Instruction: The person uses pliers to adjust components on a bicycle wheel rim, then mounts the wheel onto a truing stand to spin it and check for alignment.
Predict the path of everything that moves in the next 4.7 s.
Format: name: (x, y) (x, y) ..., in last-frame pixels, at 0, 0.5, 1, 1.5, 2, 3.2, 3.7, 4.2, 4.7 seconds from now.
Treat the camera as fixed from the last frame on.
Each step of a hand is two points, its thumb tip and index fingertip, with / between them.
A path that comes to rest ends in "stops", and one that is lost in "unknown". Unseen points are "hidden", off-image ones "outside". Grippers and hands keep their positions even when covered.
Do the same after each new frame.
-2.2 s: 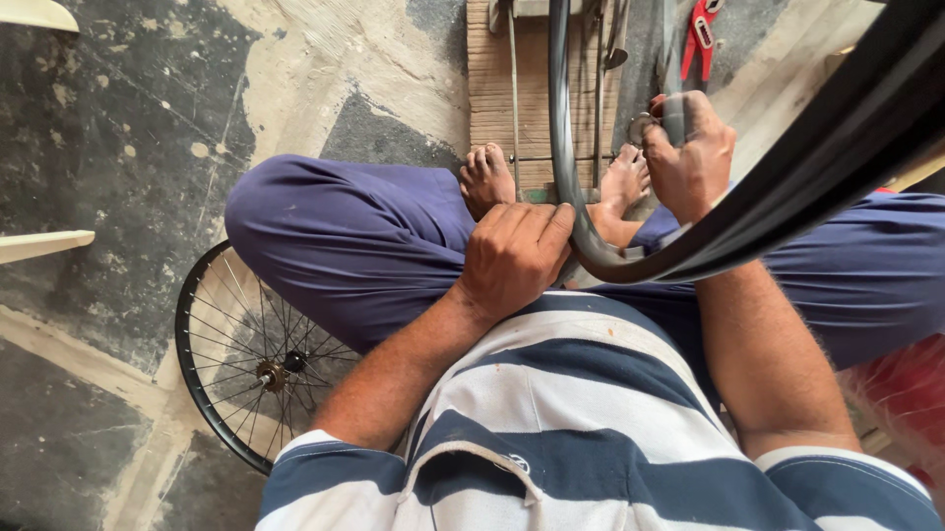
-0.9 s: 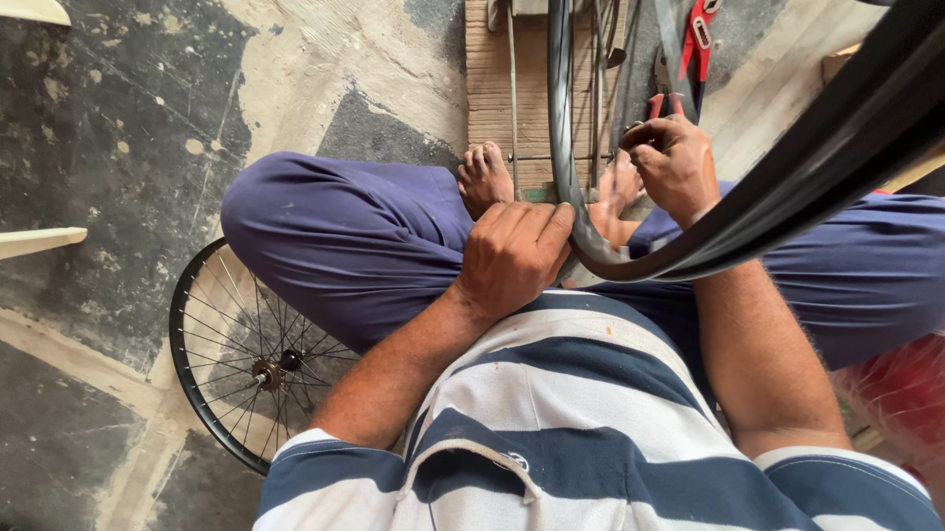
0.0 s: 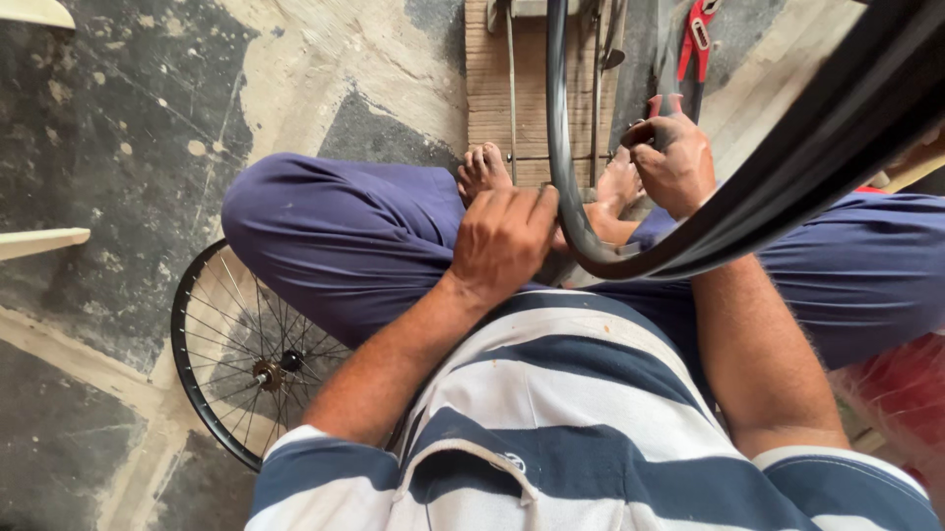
black spoked bicycle wheel: (694, 74) (691, 69) outside outside outside outside outside (472, 21) (506, 49)
left hand: (553, 215)/(552, 191) (564, 231)/(557, 203) (579, 230)/(576, 212) (512, 110)/(514, 98) (497, 96)/(494, 84) (480, 75)/(461, 63) (474, 111)/(467, 103) (500, 178)/(498, 154) (517, 186)/(512, 167)
right hand: (639, 147)/(630, 135) (631, 142)/(624, 141) (615, 120)/(619, 109) (619, 108)/(616, 111) (602, 116)/(601, 112) outside unknown

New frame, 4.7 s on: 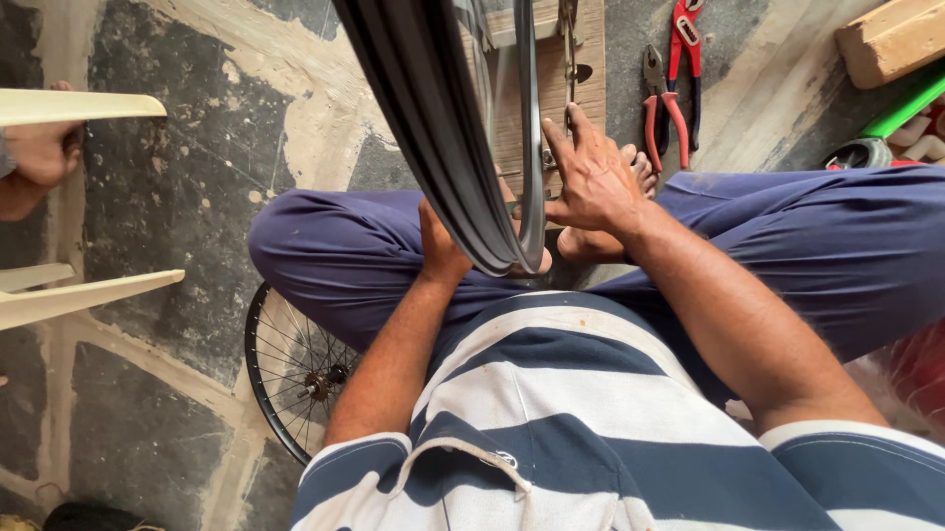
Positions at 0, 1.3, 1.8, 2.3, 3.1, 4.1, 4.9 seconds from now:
black spoked bicycle wheel: (458, 89) (348, 14) outside outside stops
left hand: (496, 202)/(488, 186) (542, 283)/(438, 256) (522, 312)/(411, 277) outside outside outside outside
right hand: (522, 214)/(547, 116) (551, 178)/(556, 118) (599, 15)/outside outside outside outside outside

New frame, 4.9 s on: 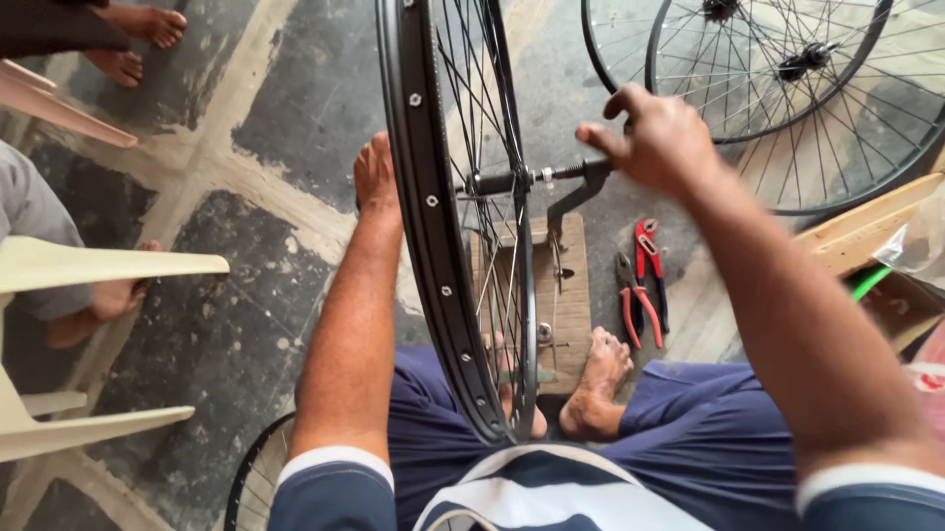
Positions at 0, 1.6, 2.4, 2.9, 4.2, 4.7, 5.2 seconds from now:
black spoked bicycle wheel: (465, 184) (468, 188) (452, 182) (460, 184) (438, 194) (436, 189) (457, 173)
truing stand clamp screw with black knob: (638, 155) (652, 158) (639, 155) (647, 152) (630, 153) (628, 147) (656, 138)
left hand: (416, 141)/(412, 147) (436, 109)/(452, 93) (426, 82)/(460, 91) (427, 75)/(462, 85) (424, 77)/(460, 84) (422, 75)/(455, 82) (432, 77)/(463, 81)
right hand: (581, 135)/(616, 113) (640, 131)/(630, 130) (624, 158)/(611, 134) (628, 143)/(616, 132) (633, 137)/(619, 130) (641, 136)/(626, 106) (657, 149)/(646, 110)

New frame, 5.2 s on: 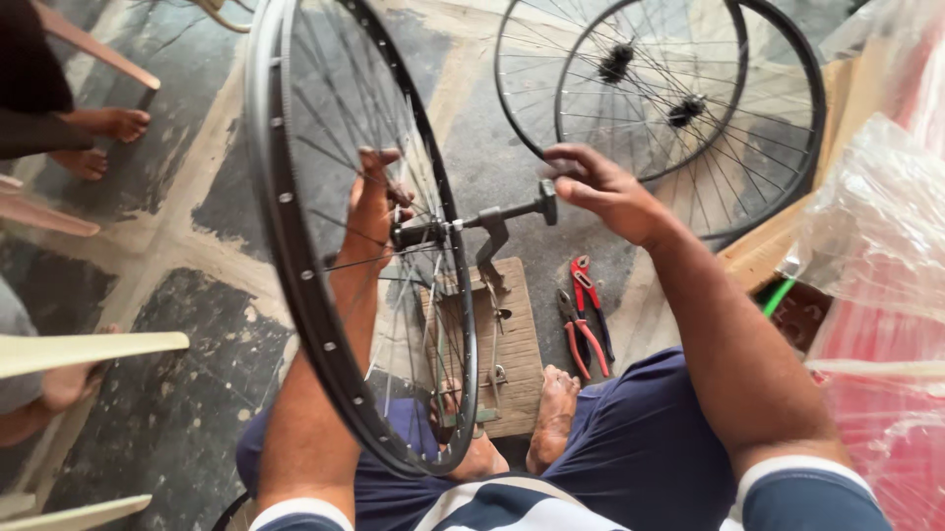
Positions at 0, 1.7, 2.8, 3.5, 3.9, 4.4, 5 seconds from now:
black spoked bicycle wheel: (376, 233) outside hidden hidden hidden hidden hidden
black spoked bicycle wheel: (688, 112) (688, 112) (688, 112) (661, 100) (689, 78) outside outside
left hand: (365, 161)/(399, 162) outside (463, 450)/(439, 433) (452, 341)/(454, 333) (439, 345)/(438, 337) (203, 428)/(186, 416) outside
right hand: (559, 196)/(547, 166) (569, 205)/(579, 185) (620, 241)/(641, 213) (605, 212)/(662, 194) (649, 160)/(694, 154) (667, 60)/(710, 6) (354, 417)/(373, 318)

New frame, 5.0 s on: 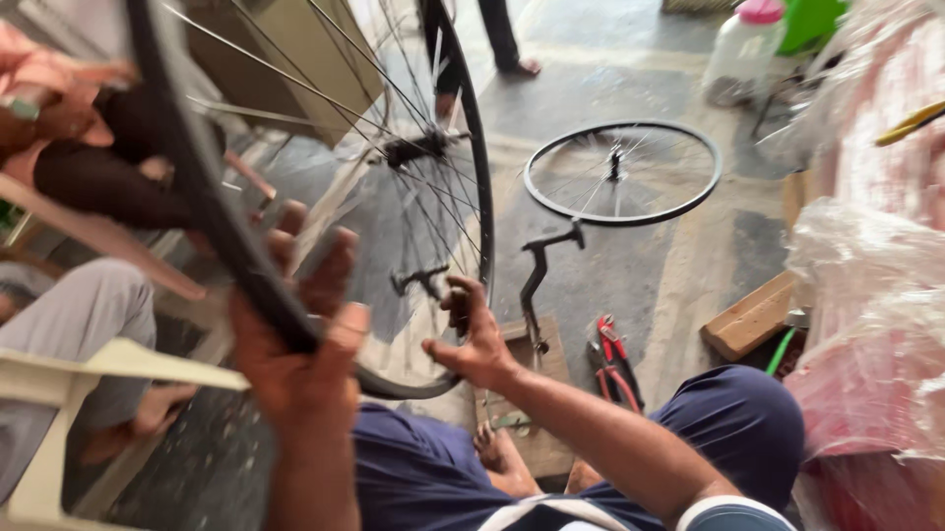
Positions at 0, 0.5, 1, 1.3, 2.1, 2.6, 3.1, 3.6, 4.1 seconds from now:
black spoked bicycle wheel: (347, 148) (430, 223) (455, 223) (464, 217) (466, 228) (467, 255) stops
left hand: (361, 308)/(274, 235) (441, 332)/(402, 286) (488, 343)/(457, 303) (490, 335)/(470, 303) (500, 334)/(472, 298) (425, 256)/(421, 243) (479, 247)/(479, 247) stops
right hand: (430, 343)/(452, 276) (475, 340)/(483, 295) (478, 255)/(490, 247) (494, 250)/(502, 240) (496, 265)/(500, 258) (493, 267)/(495, 259) (493, 272)/(496, 267) (552, 256)/(558, 247) (589, 222)/(580, 219)

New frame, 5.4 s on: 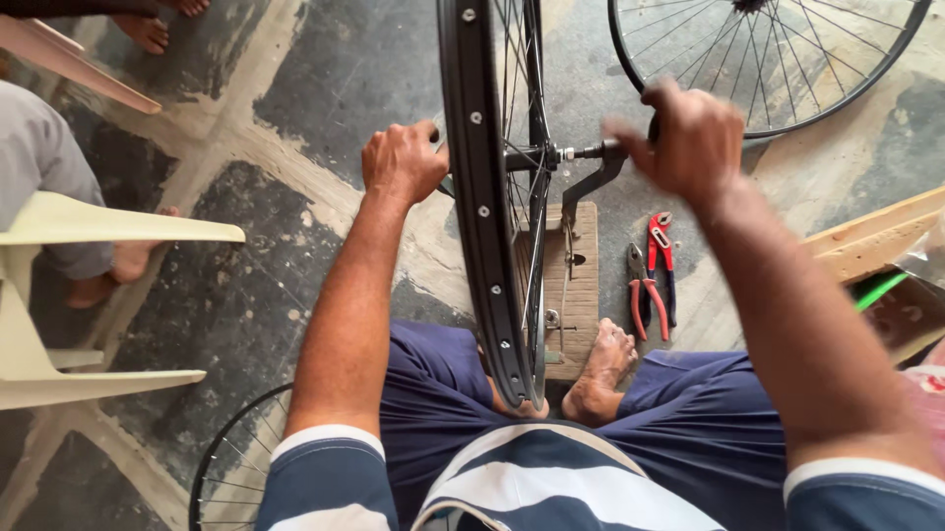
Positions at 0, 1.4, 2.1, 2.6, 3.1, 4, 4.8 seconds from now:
right hand: (604, 118)/(642, 101) (626, 108)/(661, 102) (628, 110)/(661, 102) (620, 105)/(656, 120) (613, 109)/(653, 113) (615, 115)/(654, 104) (620, 105)/(652, 115)

